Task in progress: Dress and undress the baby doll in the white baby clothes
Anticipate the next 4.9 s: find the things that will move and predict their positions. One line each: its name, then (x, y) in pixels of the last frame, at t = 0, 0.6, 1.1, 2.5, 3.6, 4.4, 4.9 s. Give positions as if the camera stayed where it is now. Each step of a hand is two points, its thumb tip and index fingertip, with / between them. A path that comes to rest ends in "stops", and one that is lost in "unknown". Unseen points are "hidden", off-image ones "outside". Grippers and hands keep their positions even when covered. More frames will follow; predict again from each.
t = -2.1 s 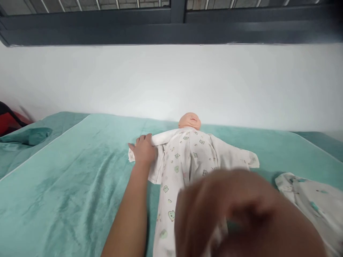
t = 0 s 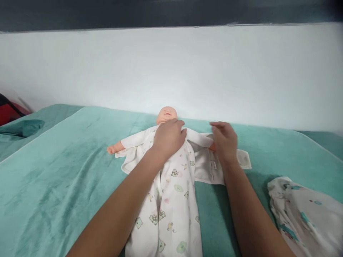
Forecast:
white baby pants with green and pink print: (169, 200) (157, 195) (157, 196) (155, 250) outside outside outside
left hand: (184, 131)/(184, 130) (164, 137)/(159, 135) (162, 136)/(157, 147) (150, 189)/(147, 174) (145, 234)/(134, 233) outside/(155, 250) unknown
right hand: (214, 130)/(212, 127) (176, 143)/(180, 136) (174, 143)/(182, 145) (179, 193)/(183, 180) (178, 234)/(191, 237) outside unknown

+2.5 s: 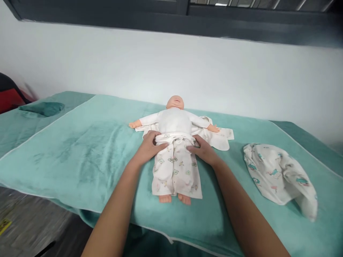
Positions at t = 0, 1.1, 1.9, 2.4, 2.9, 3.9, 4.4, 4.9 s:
white baby pants with green and pink print: (176, 166) (177, 179) (181, 185) (190, 225) outside hidden hidden hidden
left hand: (167, 144)/(163, 137) (166, 167)/(158, 167) (173, 200)/(174, 168) (180, 237)/(183, 198) outside unknown
right hand: (186, 146)/(188, 142) (186, 166)/(194, 169) (181, 195)/(189, 177) (206, 231)/(190, 211) outside/(226, 254) unknown

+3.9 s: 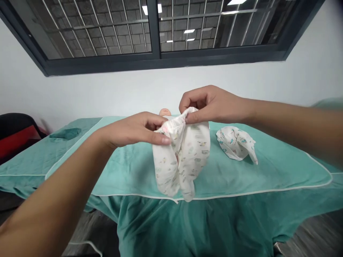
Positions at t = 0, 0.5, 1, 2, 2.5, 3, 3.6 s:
baby doll with white cloth body: (165, 114) (165, 114) (165, 114) (167, 127) (140, 118) (124, 126) (126, 122)
white baby pants with green and pink print: (181, 150) (178, 147) (163, 135) (150, 161) (150, 161) (150, 161) (161, 156)
white baby wrap top with faint print: (187, 130) (187, 130) (187, 130) (187, 130) (187, 130) (187, 130) (176, 136)
left hand: (173, 144)/(166, 142) (157, 121)/(148, 126) (155, 95)/(151, 84) (165, 129)/(163, 135) (137, 116)/(141, 121) (118, 131)/(117, 131) (151, 150)/(163, 137)
right hand: (180, 123)/(182, 119) (184, 116)/(198, 121) (159, 102)/(165, 99) (168, 116)/(173, 114) (144, 107)/(147, 111) (140, 118)/(145, 119) (168, 151)/(167, 155)

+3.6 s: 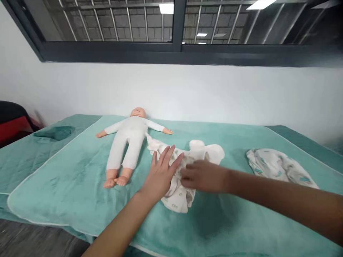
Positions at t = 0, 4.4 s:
right hand: (189, 179)/(186, 183) (269, 185)/(261, 175)

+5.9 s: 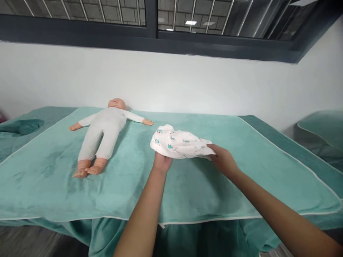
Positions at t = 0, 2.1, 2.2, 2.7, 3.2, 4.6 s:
white baby wrap top with teal print: (180, 143) (181, 162) (182, 164) (188, 173) (176, 164) (172, 155)
left hand: (164, 135)/(170, 130) (161, 151)/(146, 138) (159, 152)/(150, 140) (165, 129)/(176, 119) (141, 133)/(156, 125) (159, 146)/(159, 135)
right hand: (210, 153)/(205, 148) (235, 166)/(232, 163) (228, 168)/(226, 163) (181, 158)/(178, 139) (201, 136)/(189, 128) (184, 142)/(186, 135)

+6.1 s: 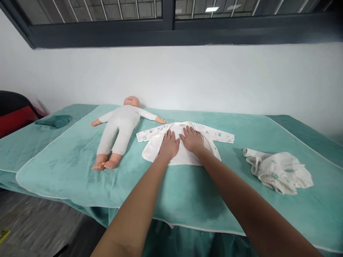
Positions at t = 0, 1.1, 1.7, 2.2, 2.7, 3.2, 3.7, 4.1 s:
baby doll with white cloth body: (124, 119) (124, 119) (124, 119) (124, 119) (122, 123) (129, 121) (187, 131) (189, 134)
white baby wrap top with teal print: (181, 145) (182, 144) (184, 144) (177, 149) (165, 148) stops
left hand: (179, 139)/(173, 133) (177, 151)/(176, 143) (176, 151)/(176, 143) (162, 145)/(165, 138) (110, 127)/(115, 128) (120, 127)/(123, 122) (184, 142)/(180, 130) (175, 133)/(180, 140)
right hand: (181, 135)/(185, 128) (185, 149)/(186, 141) (235, 131)/(235, 129) (178, 122)/(179, 117) (124, 107)/(132, 109) (131, 103)/(138, 106) (185, 110)/(186, 109) (176, 117)/(177, 115)

